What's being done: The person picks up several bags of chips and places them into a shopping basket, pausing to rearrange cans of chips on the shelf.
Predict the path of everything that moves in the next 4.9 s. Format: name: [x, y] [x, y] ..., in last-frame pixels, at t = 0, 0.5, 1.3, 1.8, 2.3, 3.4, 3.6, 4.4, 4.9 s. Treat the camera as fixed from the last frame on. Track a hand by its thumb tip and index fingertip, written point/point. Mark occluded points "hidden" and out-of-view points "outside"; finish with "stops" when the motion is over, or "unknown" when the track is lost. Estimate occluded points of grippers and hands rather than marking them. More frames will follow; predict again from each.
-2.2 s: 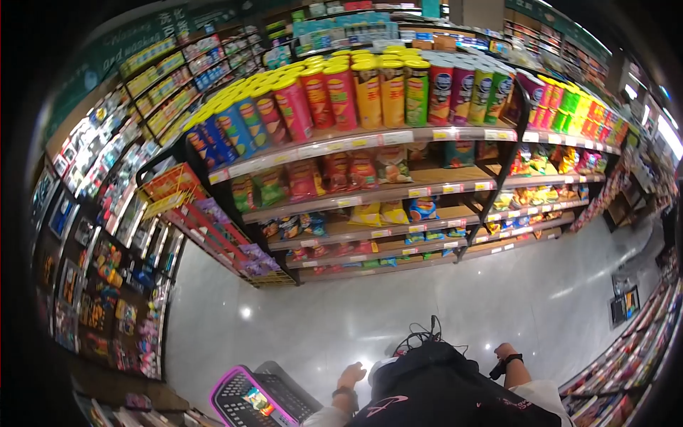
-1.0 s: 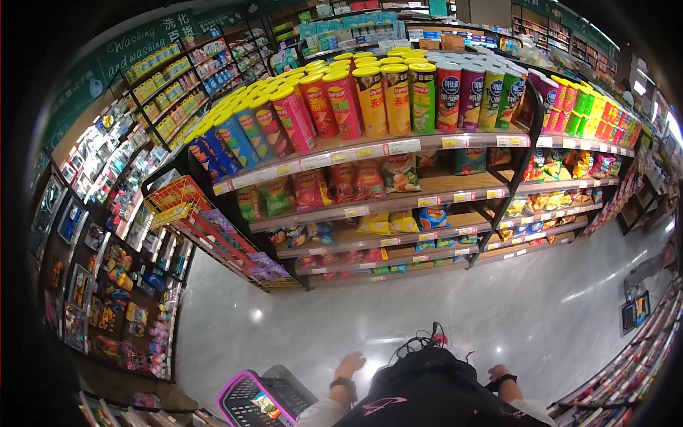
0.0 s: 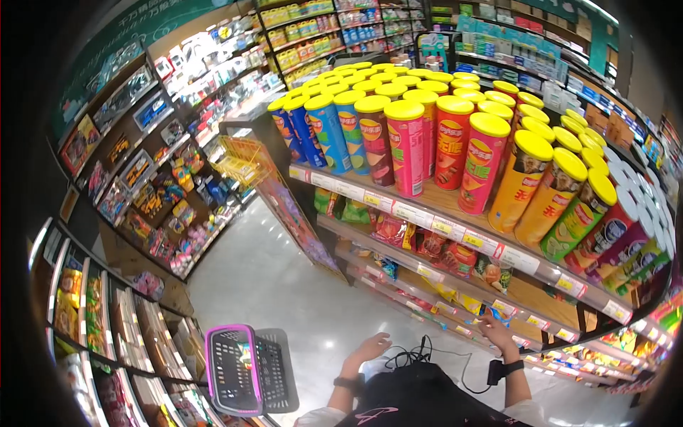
red Lay's chip bag: [460, 258] [460, 258] [438, 254] [423, 252] [415, 264] [373, 330] [330, 325] [227, 315] [205, 274]
left hand: [389, 344]/[387, 336] [419, 286]/[421, 279] [445, 264]/[451, 256] [411, 262]/[422, 246] [405, 280]/[407, 262] [353, 344]/[352, 330] [319, 351]/[311, 331] [222, 329]/[227, 329] [207, 287]/[213, 292]
right hand: [481, 326]/[480, 322] [475, 281]/[478, 273] [460, 264]/[465, 261] [428, 268]/[443, 258] [422, 285]/[433, 274] [378, 346]/[385, 303] [334, 338]/[343, 302] [226, 317]/[230, 303] [202, 270]/[202, 263]

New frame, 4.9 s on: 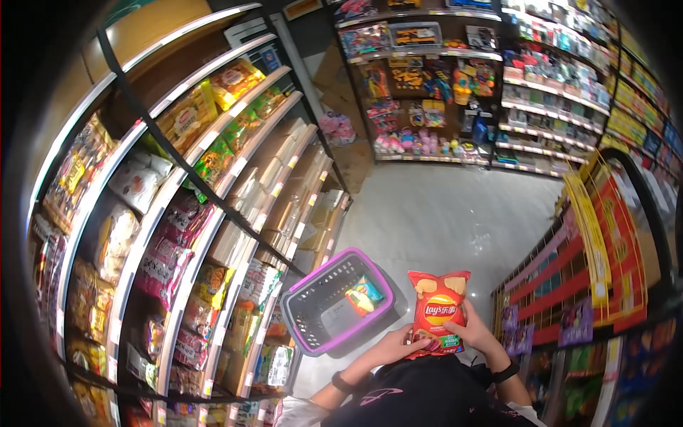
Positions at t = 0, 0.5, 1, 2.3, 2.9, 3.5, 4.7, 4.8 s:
red Lay's chip bag: [439, 311] [435, 302] [416, 270] [352, 279] [364, 294] [364, 300] stops
left hand: [427, 341]/[421, 330] [439, 315]/[434, 307] [397, 257]/[397, 263] [317, 251]/[323, 254] [351, 279]/[352, 280] [362, 297]/[364, 302] [426, 375]/[422, 386] [435, 377]/[431, 389]
right hand: [446, 323]/[451, 300] [447, 280]/[444, 265] [405, 236]/[407, 226] [326, 232]/[322, 237] [345, 256]/[340, 259] [358, 259]/[356, 262] [320, 287]/[319, 290] [318, 293]/[316, 295]

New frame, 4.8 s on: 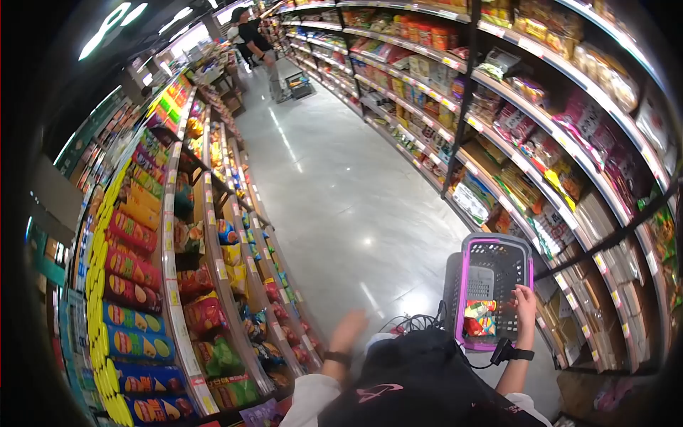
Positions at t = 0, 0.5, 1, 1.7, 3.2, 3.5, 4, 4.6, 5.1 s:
pink Lay's chip bag: [204, 315] [204, 315] [204, 315] [204, 315] [204, 315] [204, 315] [201, 303] [198, 289] [201, 268]
left hand: [366, 320]/[361, 309] [361, 325]/[358, 323] [373, 297]/[364, 295] [323, 286]/[323, 287] [301, 290]/[304, 303] [246, 318]/[248, 326] [229, 317]/[230, 317] [194, 302]/[199, 309] [203, 261]/[207, 276]
right hand: [517, 289]/[515, 285] [496, 227]/[491, 226] [472, 167]/[468, 169] [397, 156]/[396, 159] [221, 221]/[223, 226] [208, 235]/[209, 239] [202, 289]/[204, 292] [193, 277]/[199, 283] [193, 261]/[199, 268]

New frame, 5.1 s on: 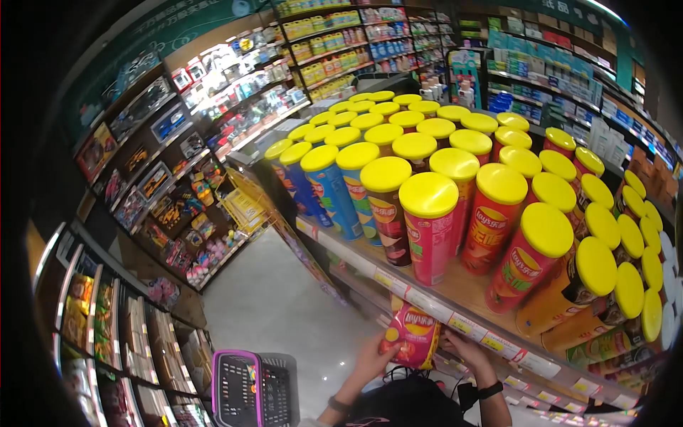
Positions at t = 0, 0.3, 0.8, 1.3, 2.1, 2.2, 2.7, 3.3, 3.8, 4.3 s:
pink Lay's chip bag: [413, 335] [425, 354] [323, 387] [245, 425] [224, 364] [223, 354] [219, 342] [177, 336] [167, 352] [162, 337]
left hand: [401, 346]/[394, 334] [405, 373]/[403, 354] [311, 414]/[305, 395] outside/[251, 425] [230, 377]/[226, 367] [229, 366]/[228, 361] [218, 349]/[220, 350] [178, 342]/[178, 338] [173, 358]/[174, 358] [168, 341]/[170, 346]
right hand: [448, 332]/[443, 329] [452, 343]/[447, 335] [334, 381]/[336, 363] outside/[251, 412] [231, 363]/[232, 350] [230, 353]/[230, 339] [228, 335]/[228, 329] [185, 328]/[187, 326] [166, 341]/[170, 339] [161, 326]/[166, 325]

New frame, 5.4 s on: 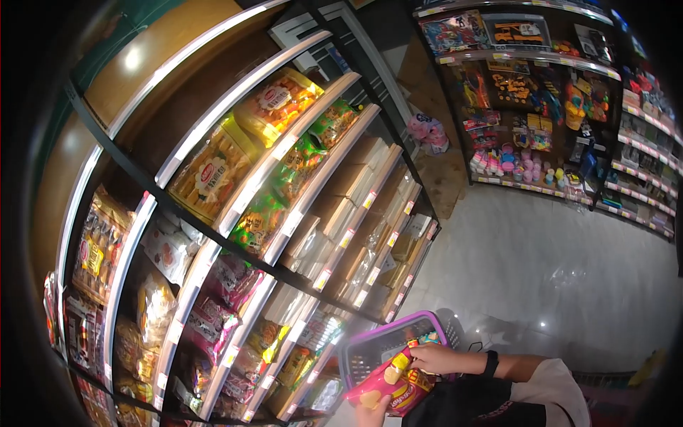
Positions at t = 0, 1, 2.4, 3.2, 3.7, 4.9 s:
pink Lay's chip bag: [392, 385] [348, 410] [336, 424] [350, 419] [352, 408] [402, 401]
left hand: [387, 396]/[384, 398] [336, 421]/[334, 420] outside/[310, 425] outside/[319, 424] [324, 423]/[324, 420] [386, 409]/[385, 409]
right hand: [410, 366]/[409, 360] [356, 409]/[362, 404] [341, 418]/[344, 415] [345, 421]/[346, 417] [349, 410]/[345, 405] [411, 392]/[413, 390]

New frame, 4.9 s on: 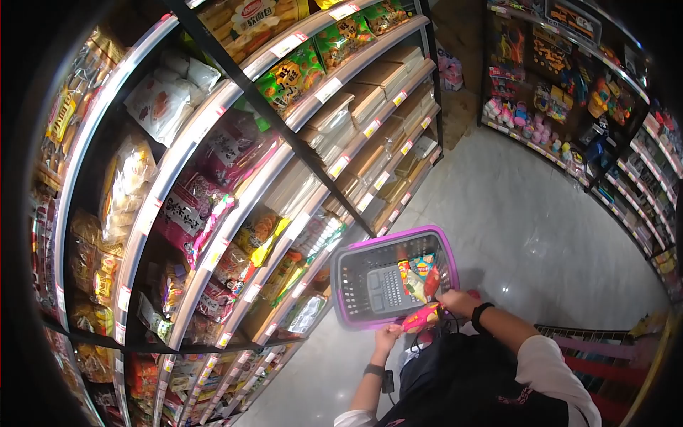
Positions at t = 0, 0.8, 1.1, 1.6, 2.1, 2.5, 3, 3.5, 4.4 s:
pink Lay's chip bag: [420, 318] [428, 320] [428, 319] [431, 307] [440, 314] [444, 317] [442, 311] [429, 291] [429, 291]
left hand: [403, 327]/[401, 328] [410, 328]/[408, 329] [410, 326]/[409, 326] [410, 315]/[410, 314] [420, 319]/[420, 316] [423, 322]/[423, 319] [421, 313]/[422, 305] [405, 331]/[403, 328] [394, 376]/[396, 375]
right hand: [441, 304]/[442, 302] [451, 300]/[450, 298] [449, 298]/[451, 295] [452, 286]/[453, 283] [461, 289]/[460, 287] [465, 295]/[465, 292] [463, 288]/[461, 284] [487, 286]/[487, 284] [510, 303]/[511, 301]

